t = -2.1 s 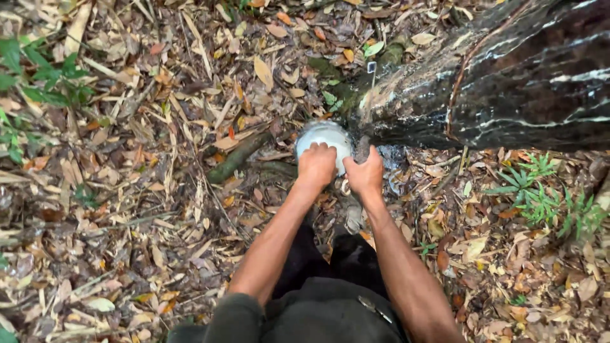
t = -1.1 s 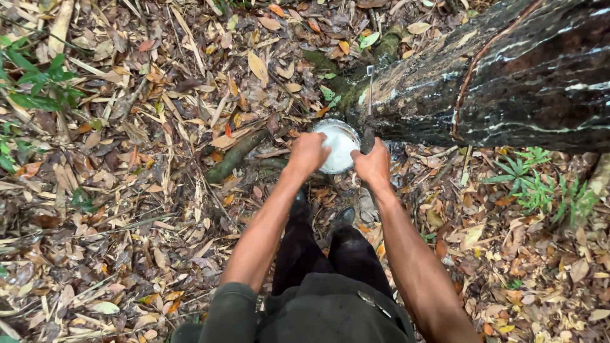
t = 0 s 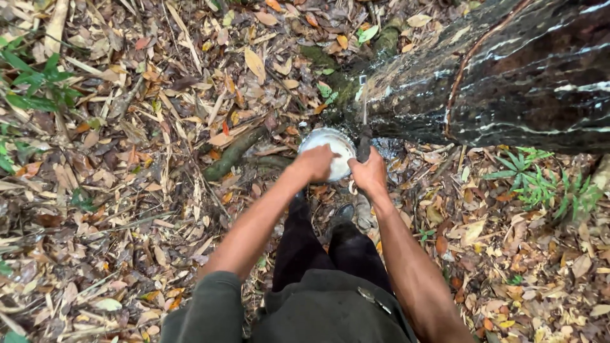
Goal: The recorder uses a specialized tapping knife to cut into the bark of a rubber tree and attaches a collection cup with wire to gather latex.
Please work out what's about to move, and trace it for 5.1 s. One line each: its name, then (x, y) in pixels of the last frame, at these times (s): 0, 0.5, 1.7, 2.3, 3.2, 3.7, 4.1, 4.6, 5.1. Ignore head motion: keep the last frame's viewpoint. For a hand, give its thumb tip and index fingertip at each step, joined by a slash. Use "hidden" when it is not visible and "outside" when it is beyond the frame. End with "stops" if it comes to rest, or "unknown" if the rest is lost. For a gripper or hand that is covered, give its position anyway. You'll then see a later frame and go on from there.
round latex collection cup: (327, 153) (329, 155) (338, 148) (333, 145) (334, 145) (333, 155) (328, 160) (299, 151) (253, 153)
bunch of pale dried latex strips: (353, 187) hidden (356, 187) (352, 182) (355, 182) (353, 190) (359, 190) (352, 176) (338, 149)
left hand: (324, 166)/(336, 156) (335, 179)/(346, 153) (324, 123)/(329, 137) (328, 155)/(323, 135) (321, 142)/(330, 136) (316, 121)/(325, 116) (316, 145)/(309, 126) (284, 142)/(280, 140) (272, 128)/(272, 133)

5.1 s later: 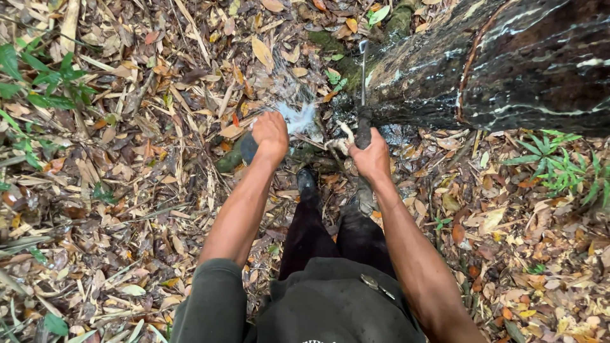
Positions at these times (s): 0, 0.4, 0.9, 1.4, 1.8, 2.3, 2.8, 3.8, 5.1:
curved tapping knife with dark handle: (364, 126) (371, 127) (387, 130) (386, 153) (469, 218) (518, 213) (501, 226) (306, 80) outside
round latex collection cup: (257, 147) (263, 154) (264, 156) (351, 162) (394, 182) (428, 151) (425, 150) (407, 137) hidden
bunch of pale dried latex strips: (341, 140) (346, 138) (360, 138) (357, 160) (398, 183) (432, 147) (429, 148) (408, 134) hidden
left hand: (276, 120)/(275, 125) (286, 131)/(286, 133) (282, 137)/(282, 141) (322, 165)/(324, 144) (369, 186)/(368, 169) (410, 159)/(402, 145) (408, 162)/(394, 148) (246, 92)/(249, 86) outside
right hand: (352, 149)/(358, 144) (357, 144)/(364, 138) (370, 145)/(375, 139) (388, 179)/(383, 164) (440, 203)/(437, 200) (487, 208)/(503, 204) (472, 223)/(475, 223) (291, 97)/(298, 91) outside

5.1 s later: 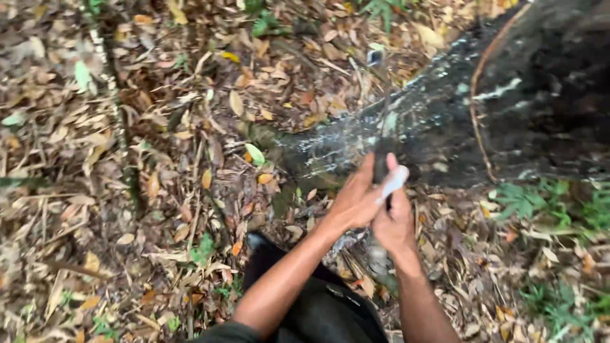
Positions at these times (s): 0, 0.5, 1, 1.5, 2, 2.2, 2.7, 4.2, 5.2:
curved tapping knife with dark handle: (383, 157) (417, 137) (487, 78) (488, 65) (474, 60) (490, 60) (510, 55) (478, 83) (464, 117)
left hand: (399, 175)/(370, 153) (425, 156)/(410, 132) outside (466, 33)/(478, 31) (386, 91)/(405, 79) (476, 50)/(472, 74) (512, 58)/(477, 86) (497, 65)/(464, 109) (462, 108)/(432, 139)
right hand: (376, 194)/(390, 161) (378, 171)/(422, 149) (435, 101)/(497, 93) (438, 85)/(507, 79) (443, 71)/(497, 67) (455, 85)/(505, 66) (448, 94)/(495, 72) (431, 122)/(465, 110) (414, 167)/(434, 155)

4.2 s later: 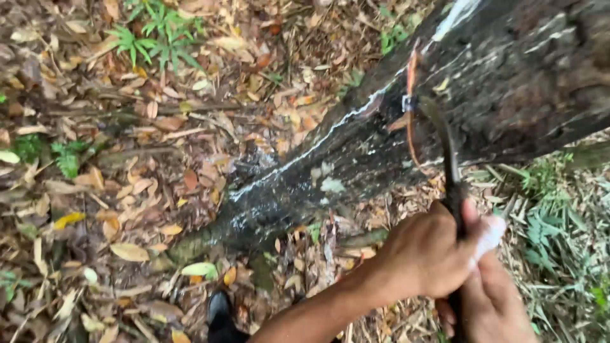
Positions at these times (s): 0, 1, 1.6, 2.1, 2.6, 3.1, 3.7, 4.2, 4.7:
curved tapping knife with dark handle: (456, 195) (457, 214) (468, 190) (437, 184) (450, 200) (448, 201) (475, 220) (473, 225) (457, 202)
left hand: (494, 208)/(467, 222) (493, 247)/(457, 249) (406, 105)/(387, 71) (470, 204)/(418, 174) (488, 235)/(436, 212) (479, 231)/(443, 219) (522, 258)/(469, 238) (513, 244)/(470, 231) (487, 214)/(436, 203)
right hand: (454, 246)/(456, 211) (457, 270)/(451, 243) (461, 235)/(482, 189) (431, 230)/(418, 223) (456, 265)/(444, 245) (445, 253)/(439, 239) (481, 273)/(473, 254) (494, 269)/(496, 235) (471, 241)/(466, 203)

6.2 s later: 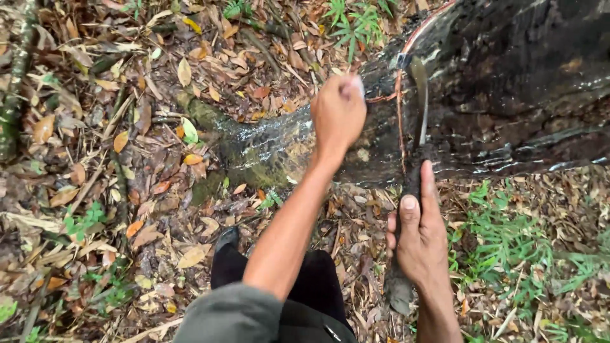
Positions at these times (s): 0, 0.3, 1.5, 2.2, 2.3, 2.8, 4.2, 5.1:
curved tapping knife with dark handle: (417, 162) (417, 161) (448, 179) (452, 209) (458, 189) (461, 178) (436, 180) (443, 203)
left hand: (349, 87)/(353, 83) (443, 195)/(399, 163) (481, 212)/(449, 204) (481, 221)/(444, 211) (475, 206)/(450, 203) (377, 119)/(372, 111) (459, 206)/(441, 199) (466, 228)/(443, 216)
right hand: (405, 197)/(430, 163) (400, 213)/(421, 171) (441, 228)/(432, 229) (451, 238)/(454, 208) (462, 228)/(462, 204) (459, 211)/(464, 172) (424, 220)/(423, 194) (437, 249)/(445, 211)

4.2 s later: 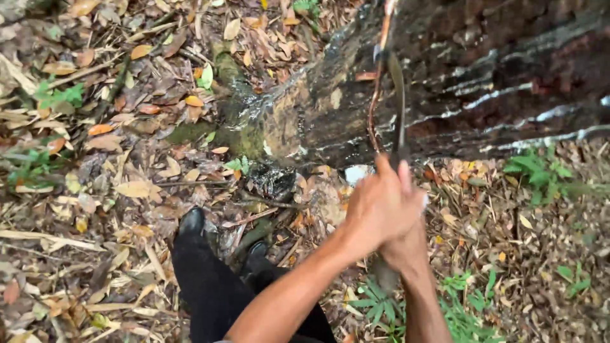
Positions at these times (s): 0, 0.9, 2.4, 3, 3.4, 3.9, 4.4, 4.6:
curved tapping knife with dark handle: (399, 157) (394, 178) (389, 179) (402, 185) (418, 200) (454, 185) (434, 180) (416, 173)
left hand: (411, 188)/(396, 180) (407, 213)/(388, 196) (402, 211)/(373, 194) (423, 214)/(379, 191) (436, 222)/(402, 203) (387, 172)/(364, 157) (308, 198)/(282, 199) (390, 191)/(368, 175)
right hand: (367, 206)/(380, 180) (364, 238)/(394, 193) (379, 286)/(392, 259) (386, 242)/(395, 208) (415, 253)/(419, 222) (450, 223)/(462, 185) (440, 217)/(441, 180) (423, 209)/(424, 173)

